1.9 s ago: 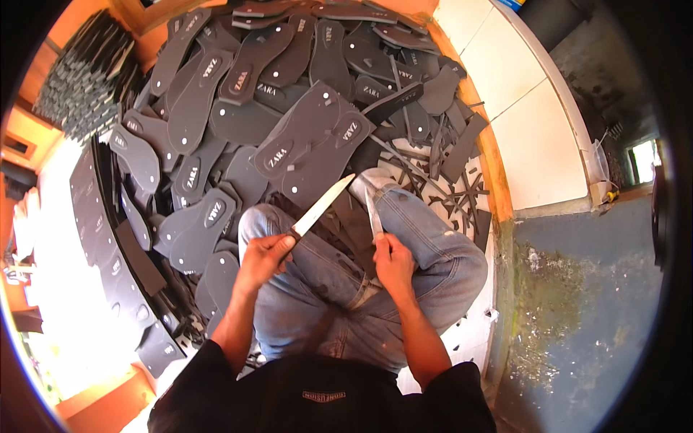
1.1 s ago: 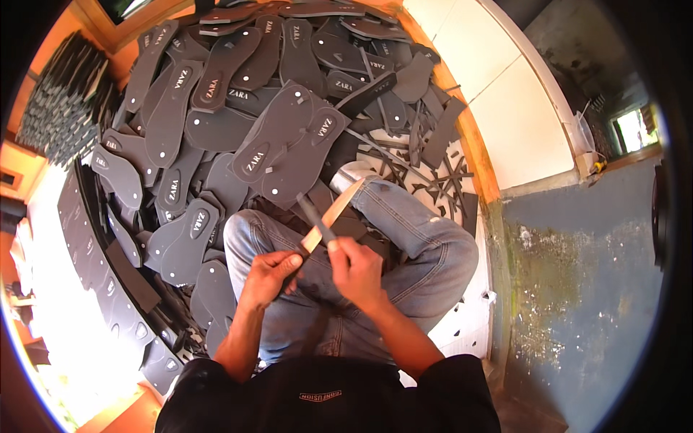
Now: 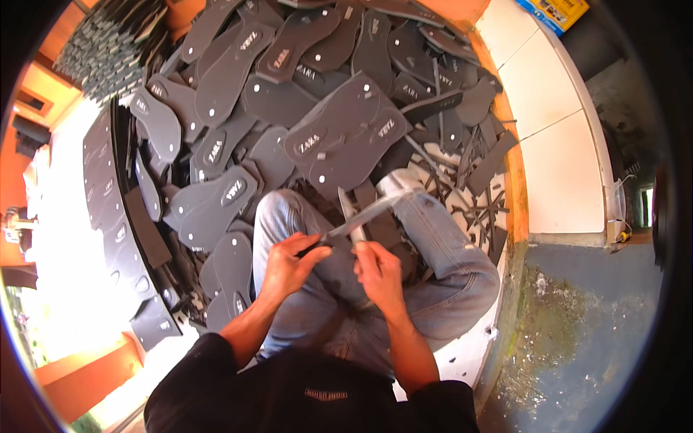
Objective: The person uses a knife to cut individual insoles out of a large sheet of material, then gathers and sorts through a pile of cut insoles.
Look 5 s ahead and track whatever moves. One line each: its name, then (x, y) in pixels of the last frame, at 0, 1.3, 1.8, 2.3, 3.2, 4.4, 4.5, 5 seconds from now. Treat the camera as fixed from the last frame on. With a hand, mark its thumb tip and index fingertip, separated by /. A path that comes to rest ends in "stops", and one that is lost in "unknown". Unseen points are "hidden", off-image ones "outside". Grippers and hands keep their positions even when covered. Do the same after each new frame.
pointed cutting knife: (353, 222) (474, 255) (439, 247) (449, 262) (398, 291) (442, 289) (445, 284) (462, 286)
black two-insole sheet: (346, 134) (365, 175) (362, 235) (276, 156) (245, 210) (284, 177) (289, 154) (383, 189)
left hand: (325, 252)/(317, 237) (305, 155)/(299, 124) (360, 271)/(355, 254) (259, 198)/(256, 182) (244, 245)/(238, 225) (309, 244)/(301, 231) (300, 226)/(292, 212) (340, 232)/(334, 216)
right hand: (362, 246)/(355, 253) (449, 257)/(448, 253) (419, 258)/(418, 260) (421, 272)/(419, 271) (372, 316)/(376, 310) (408, 308)/(408, 305) (418, 299)/(417, 296) (434, 288)/(431, 288)

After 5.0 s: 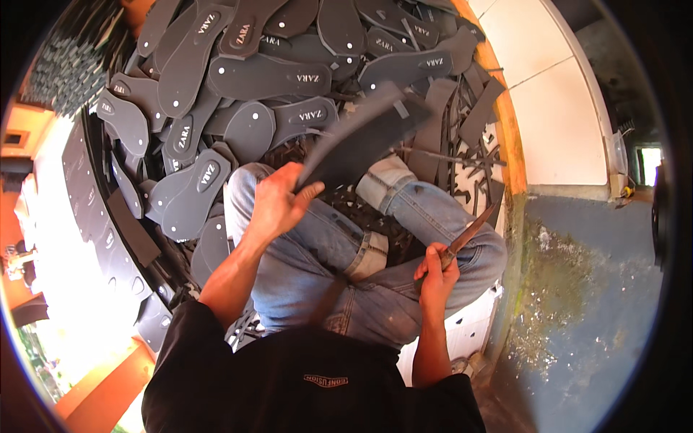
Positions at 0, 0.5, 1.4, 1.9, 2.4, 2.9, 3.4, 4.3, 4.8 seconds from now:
pointed cutting knife: (462, 239) (477, 171) (397, 293) (390, 292) (387, 290) (385, 288) (382, 276) hidden hidden
black two-insole sheet: (363, 139) (348, 145) (341, 208) (343, 205) (340, 205) (338, 206) (337, 205) (336, 198) (334, 194)
left hand: (321, 190)/(313, 175) (328, 192)/(331, 180) (330, 229)/(334, 231) (328, 226)/(333, 228) (329, 235)/(333, 242) (329, 236)/(332, 249) (331, 238)/(334, 252) (338, 226)/(342, 244) (340, 222)/(343, 239)
right hand: (431, 243)/(429, 243) (436, 171)/(433, 166) (389, 313)/(391, 307) (388, 312)/(387, 306) (387, 307)/(385, 303) (382, 296)/(381, 294) (376, 281)/(378, 281) (348, 253)/(350, 237) (336, 241)/(338, 228)

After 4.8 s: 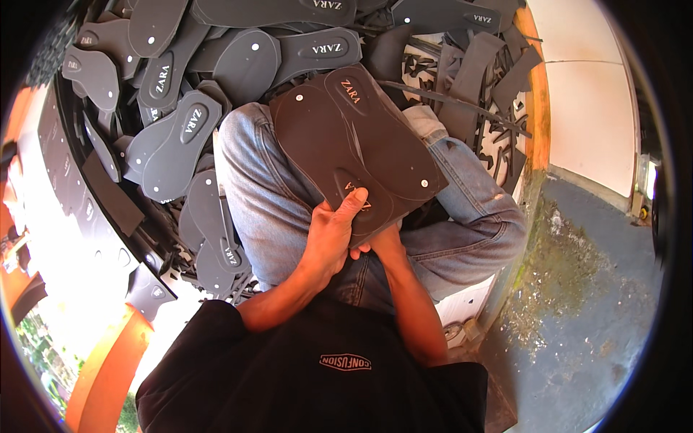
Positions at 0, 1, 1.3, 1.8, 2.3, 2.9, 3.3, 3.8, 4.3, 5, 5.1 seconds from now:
pointed cutting knife: hidden hidden hidden (324, 76) (365, 148) (395, 239) (393, 237) (409, 142) (459, 218) (425, 203) (433, 195)
black ZARA insole: hidden hidden hidden (305, 196) (302, 247) (323, 260) (325, 266) (345, 259) (364, 162) (360, 190) (351, 187)
left hand: (363, 187)/(362, 206) (351, 191)/(356, 214) (346, 194)/(354, 216) (311, 245)/(316, 258) (268, 210)/(287, 205) (332, 180)/(330, 190) (345, 191)/(333, 196) (336, 170)/(350, 181) (403, 188)/(405, 196) (393, 225)/(393, 220) (392, 233)/(392, 224)
right hand: (350, 204)/(353, 188) (354, 160)/(357, 151) (357, 152)/(361, 144) (337, 118)/(345, 114) (323, 197)/(332, 207) (382, 238)/(396, 251) (384, 236)/(393, 244) (401, 171)/(394, 188) (432, 231)/(433, 251) (421, 212)/(425, 221) (422, 192)/(423, 203)

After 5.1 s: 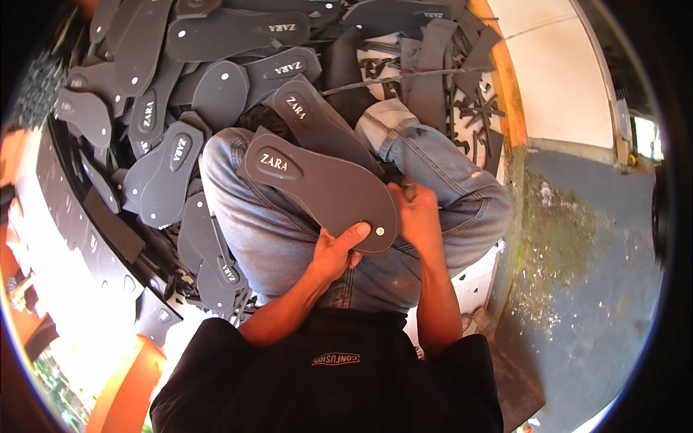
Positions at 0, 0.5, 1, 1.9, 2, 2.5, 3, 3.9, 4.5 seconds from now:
pointed cutting knife: (407, 188) (382, 230) (373, 225) (444, 175) (436, 190) (408, 239) (388, 189) (391, 165) (393, 199)
black ZARA insole: (321, 189) (306, 231) (319, 268) (309, 158) (318, 167) (326, 180) (317, 186) outside hidden
black ZARA insole: (319, 124) (319, 124) (319, 124) (319, 124) (319, 124) (319, 124) (319, 124) (327, 133) (318, 198)
left hand: (369, 228)/(370, 220) (267, 165)/(281, 163) (324, 210)/(331, 207) (373, 202)/(376, 189) (366, 193)/(370, 190) (369, 202)/(375, 205) (360, 231)/(360, 223) (312, 116)/(291, 113) (285, 147)/(287, 138)
right hand: (395, 187)/(399, 198) (361, 258)/(369, 267) (360, 231)/(373, 238) (396, 190)/(393, 201) (394, 209)/(393, 220) (401, 249)/(408, 262) (380, 213)/(387, 213) (378, 187)/(384, 189) (365, 238)/(366, 223)

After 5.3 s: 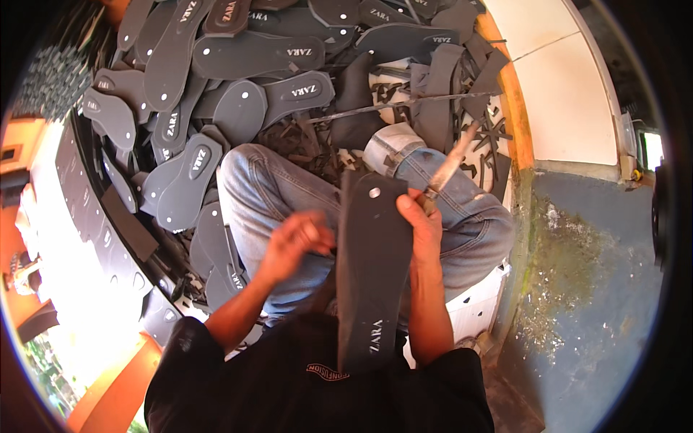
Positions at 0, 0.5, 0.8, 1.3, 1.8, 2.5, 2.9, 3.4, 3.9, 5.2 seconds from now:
pointed cutting knife: (447, 170) (388, 254) (388, 262) (374, 226) (475, 157) (417, 251) (395, 247) (402, 226) (403, 280) (367, 231)
black ZARA insole: (374, 271) (311, 264) (307, 263) (317, 275) (343, 231) (344, 184) (324, 196) (305, 215) (306, 224) (278, 204)
left hand: (317, 236)/(326, 223) (318, 198)/(322, 206) (322, 203)/(325, 213) (345, 224)/(343, 229) (326, 197)/(349, 198) (363, 216)/(366, 209) (350, 240)/(352, 232) (325, 232)/(328, 223) (316, 237)/(321, 233) (316, 234)/(318, 228)
right hand: (402, 195)/(399, 191) (374, 254)/(387, 258) (377, 261)/(389, 268) (363, 228)/(372, 227) (418, 183)/(415, 194) (409, 263)/(419, 280) (392, 253)/(400, 258) (370, 258)/(377, 266) (395, 283)/(412, 292) (360, 248)/(366, 240)

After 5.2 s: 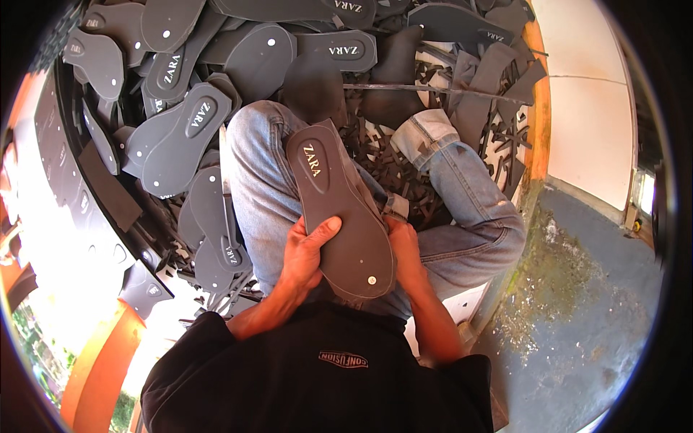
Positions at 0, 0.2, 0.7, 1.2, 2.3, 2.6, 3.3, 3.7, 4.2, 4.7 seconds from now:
pointed cutting knife: (381, 214) (372, 196) (346, 149) (400, 133) (484, 118) (519, 141) (533, 137) (521, 129) (526, 127) (387, 119)
black ZARA insole: (341, 211) (338, 207) (332, 211) (330, 221) outside stops
long black sheet of insoles: (74, 189) (74, 189) (74, 189) (74, 189) (74, 189) (74, 189) (74, 189) (65, 188) (75, 174) (174, 160)
long thin black offcut strip: (433, 89) (433, 89) (433, 89) (433, 89) (436, 90) (478, 105) (451, 109) (446, 109) (449, 109) (484, 128)
left hand: (337, 219)/(337, 211) (337, 219)/(339, 211) (335, 220)/(336, 209) (333, 217)/(338, 202) (250, 158)/(248, 149) (190, 208)/(173, 200) (109, 252)/(103, 251) (115, 271)/(112, 277) (162, 235)/(170, 234) (261, 211)/(274, 200)
right hand: (373, 233)/(378, 224) (364, 221)/(371, 209) (347, 184)/(349, 184) (376, 173)/(363, 183) (472, 121)/(474, 129) (506, 130)/(506, 142) (511, 126)/(507, 126) (493, 123)/(489, 124) (499, 122)/(494, 123) (336, 168)/(334, 157)

